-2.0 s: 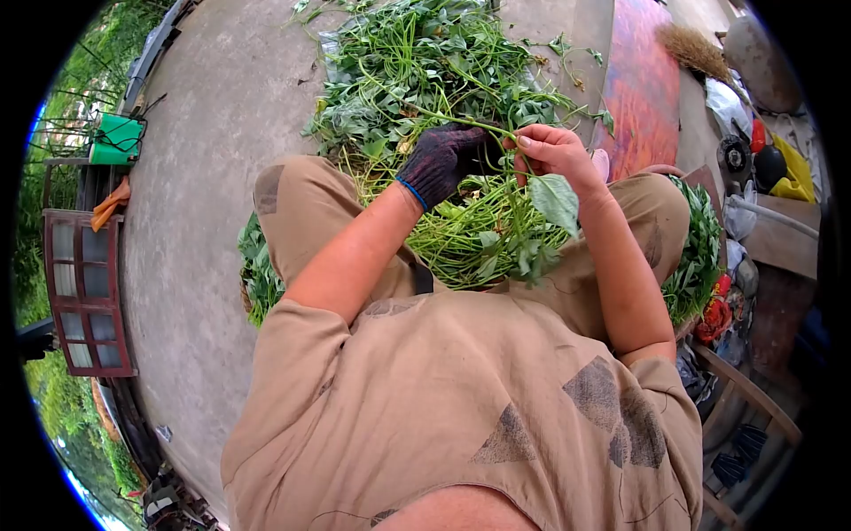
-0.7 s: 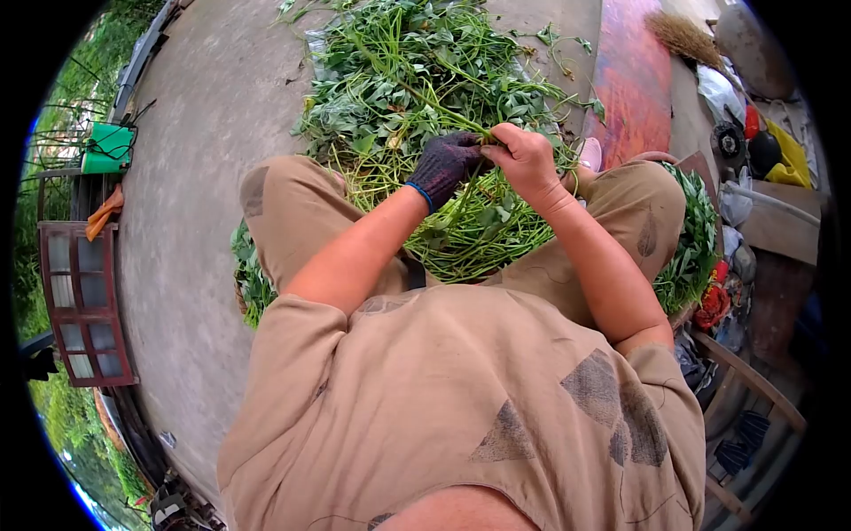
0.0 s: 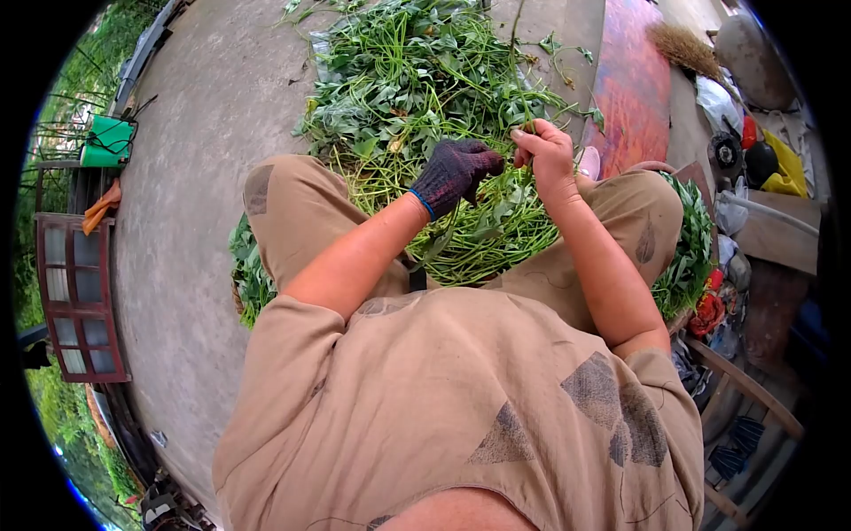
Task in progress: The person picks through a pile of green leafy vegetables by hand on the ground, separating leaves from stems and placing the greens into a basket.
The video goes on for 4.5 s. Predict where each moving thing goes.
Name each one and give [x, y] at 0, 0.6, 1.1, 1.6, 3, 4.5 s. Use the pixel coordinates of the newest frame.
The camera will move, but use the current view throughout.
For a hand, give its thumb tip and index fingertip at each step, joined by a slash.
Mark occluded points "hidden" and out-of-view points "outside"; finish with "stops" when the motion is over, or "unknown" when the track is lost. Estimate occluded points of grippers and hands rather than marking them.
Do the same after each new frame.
bunch of picked leafy stalks: [459, 202] [455, 219] [436, 232] [428, 229] [425, 193] [377, 161]
leafy green vine: [519, 122] [514, 124] [496, 149] [486, 165] hidden hidden
left hand: [495, 173]/[501, 171] [490, 148]/[488, 152] [491, 156]/[488, 164] [480, 166]/[480, 174] [440, 145]/[443, 150] [380, 104]/[388, 109]
right hand: [514, 134]/[521, 144] [507, 136]/[514, 139] [513, 144]/[507, 152] [505, 182]/[494, 168] [524, 133]/[503, 113] [546, 169]/[549, 154]

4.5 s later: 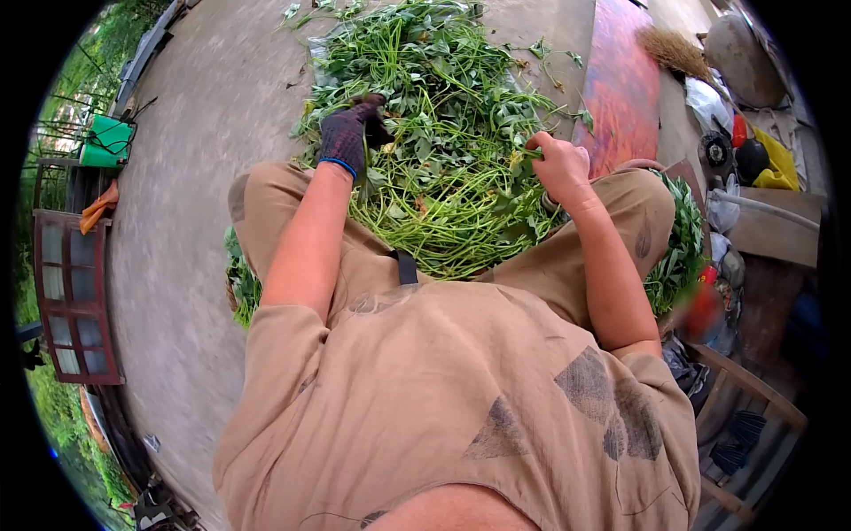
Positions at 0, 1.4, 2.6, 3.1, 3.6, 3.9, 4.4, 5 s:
bunch of picked leafy stalks: [370, 153] [428, 152] [431, 222] [382, 197] [406, 199] [399, 182] [407, 177] [411, 152]
thin green vine: [524, 157] [471, 158] [469, 168] [437, 199] hidden hidden hidden hidden
left hand: [373, 99]/[381, 104] [453, 148]/[444, 150] [450, 192]/[463, 190] [404, 142]/[406, 158] [388, 144]/[397, 147] [379, 125]/[394, 128] [387, 113]/[408, 115] [393, 99]/[404, 107]
right hand: [532, 159]/[535, 146] [483, 168]/[479, 156] [471, 156]/[478, 157] [449, 200]/[449, 196] [411, 175]/[412, 174] [416, 150]/[417, 149] [381, 146]/[373, 147] [553, 166]/[552, 172]

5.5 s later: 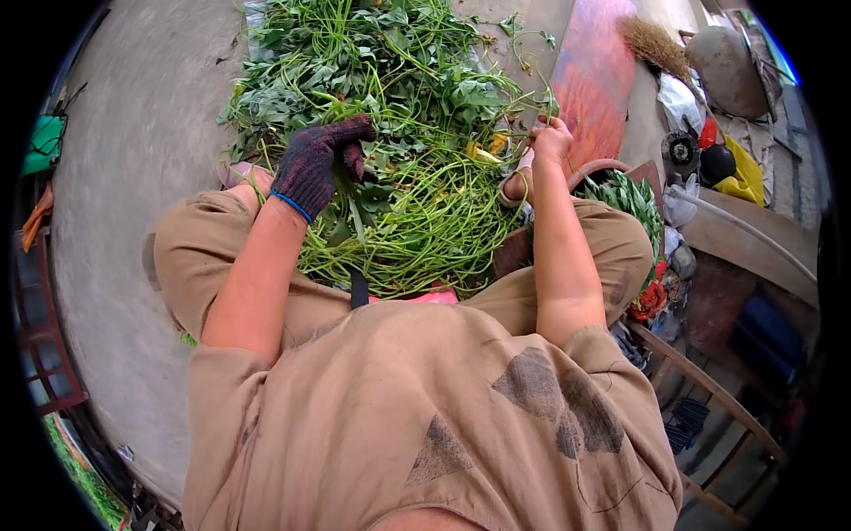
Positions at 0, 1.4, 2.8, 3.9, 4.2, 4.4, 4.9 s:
bunch of picked leafy stalks: [351, 186] [291, 160] [360, 266] [254, 212] [237, 245] [232, 220] [237, 196]
leafy green vine sprig: [532, 113] [559, 79] [402, 180] hidden hidden hidden hidden
left hand: [358, 125]/[370, 128] [296, 130]/[301, 120] [387, 208]/[405, 205] [190, 164]/[209, 143] [148, 189]/[176, 158] [174, 159]/[192, 139] [208, 122]/[231, 108]
right hand: [535, 125]/[538, 117] [715, 20]/[699, 21] [403, 168]/[421, 166] [396, 220]/[392, 217] [399, 219]/[396, 211] [414, 188]/[413, 184] [419, 150]/[417, 149]

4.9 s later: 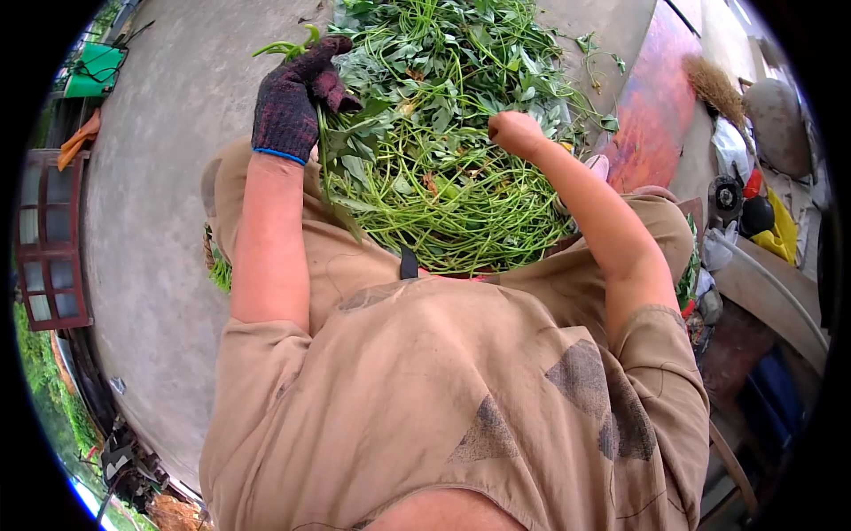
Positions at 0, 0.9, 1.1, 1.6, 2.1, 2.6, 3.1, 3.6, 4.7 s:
bunch of picked leafy stalks: [332, 126] [447, 195] [464, 208] [453, 196] [442, 200] [480, 226] [484, 250] [437, 219] [383, 140]
leafy green vine: [484, 133] [520, 155] [521, 155] [551, 179] [550, 189] [528, 197] [536, 195] [526, 228] hidden
left hand: [324, 49]/[346, 45] [485, 152]/[482, 150] [498, 161]/[497, 167] [493, 147]/[491, 155] [477, 138]/[468, 144] [520, 207]/[511, 199] [525, 213]/[520, 216] [488, 175]/[469, 164] [354, 82]/[371, 81]
right hand: [496, 137]/[494, 137] [523, 174]/[525, 181] [526, 173]/[531, 179] [542, 174]/[538, 188] [544, 179]/[548, 196] [535, 193]/[529, 169] [549, 172]/[549, 154] [539, 200]/[529, 173] [506, 274]/[508, 278]

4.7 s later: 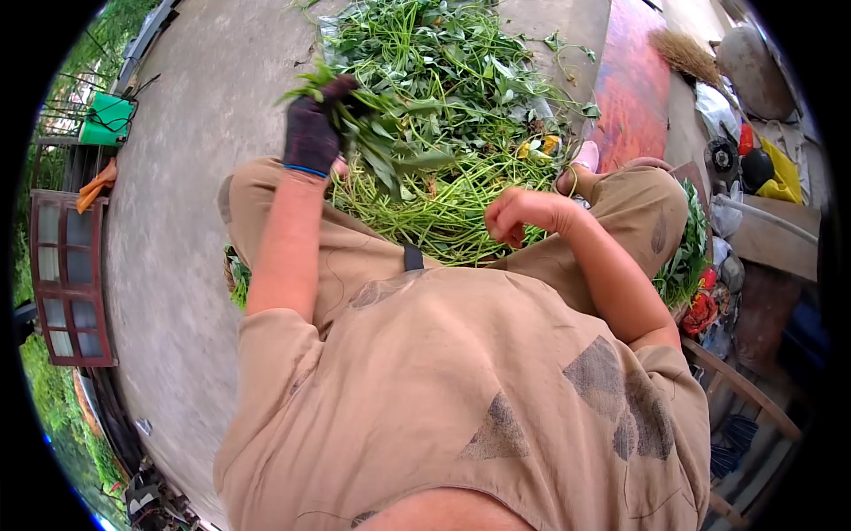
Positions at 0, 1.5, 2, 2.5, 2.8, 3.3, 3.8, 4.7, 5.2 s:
bunch of picked leafy stalks: [366, 126] [287, 101] [286, 93] [297, 83] [318, 83] [315, 72] [422, 133] [401, 146] [428, 166]
long leafy green vine: hidden hidden hidden [468, 55] [525, 21] [489, 106] [451, 135] [464, 144] [468, 143]
left hand: [337, 83]/[350, 82] [267, 51]/[278, 53] [275, 61]/[288, 53] [300, 48]/[307, 51] [327, 52]/[329, 53] [335, 64]/[335, 59] [434, 95]/[452, 87] [421, 95]/[422, 105] [454, 119]/[457, 127]
right hand: [497, 235]/[501, 240] [430, 231]/[429, 228] [396, 132]/[397, 132] [471, 50]/[471, 40] outside [507, 129]/[496, 120] [461, 160]/[445, 157] [467, 163]/[457, 173] [473, 151]/[464, 163]

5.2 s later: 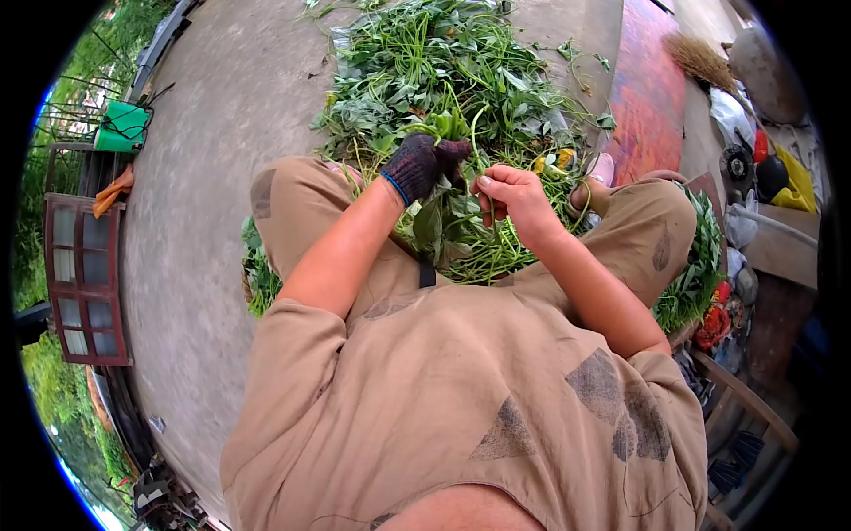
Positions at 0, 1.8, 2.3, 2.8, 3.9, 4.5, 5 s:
bunch of picked leafy stalks: [439, 192] [426, 188] [451, 201] [417, 185] [458, 222] [443, 218] [349, 143]
long leafy green vine: [479, 170] [513, 157] [483, 183] [519, 159] [508, 160] [492, 160] [550, 119]
left hand: [464, 145]/[467, 152] [449, 134]/[447, 142] [473, 153]/[474, 168] [433, 126]/[431, 141] [489, 196]/[490, 196] [472, 210]/[467, 215] [342, 107]/[356, 109]
right hand: [483, 179]/[474, 191] [516, 166]/[512, 177] [488, 199]/[490, 190] [517, 182]/[512, 185] [509, 173]/[511, 171] [501, 189]/[501, 184] [595, 72]/[581, 71]

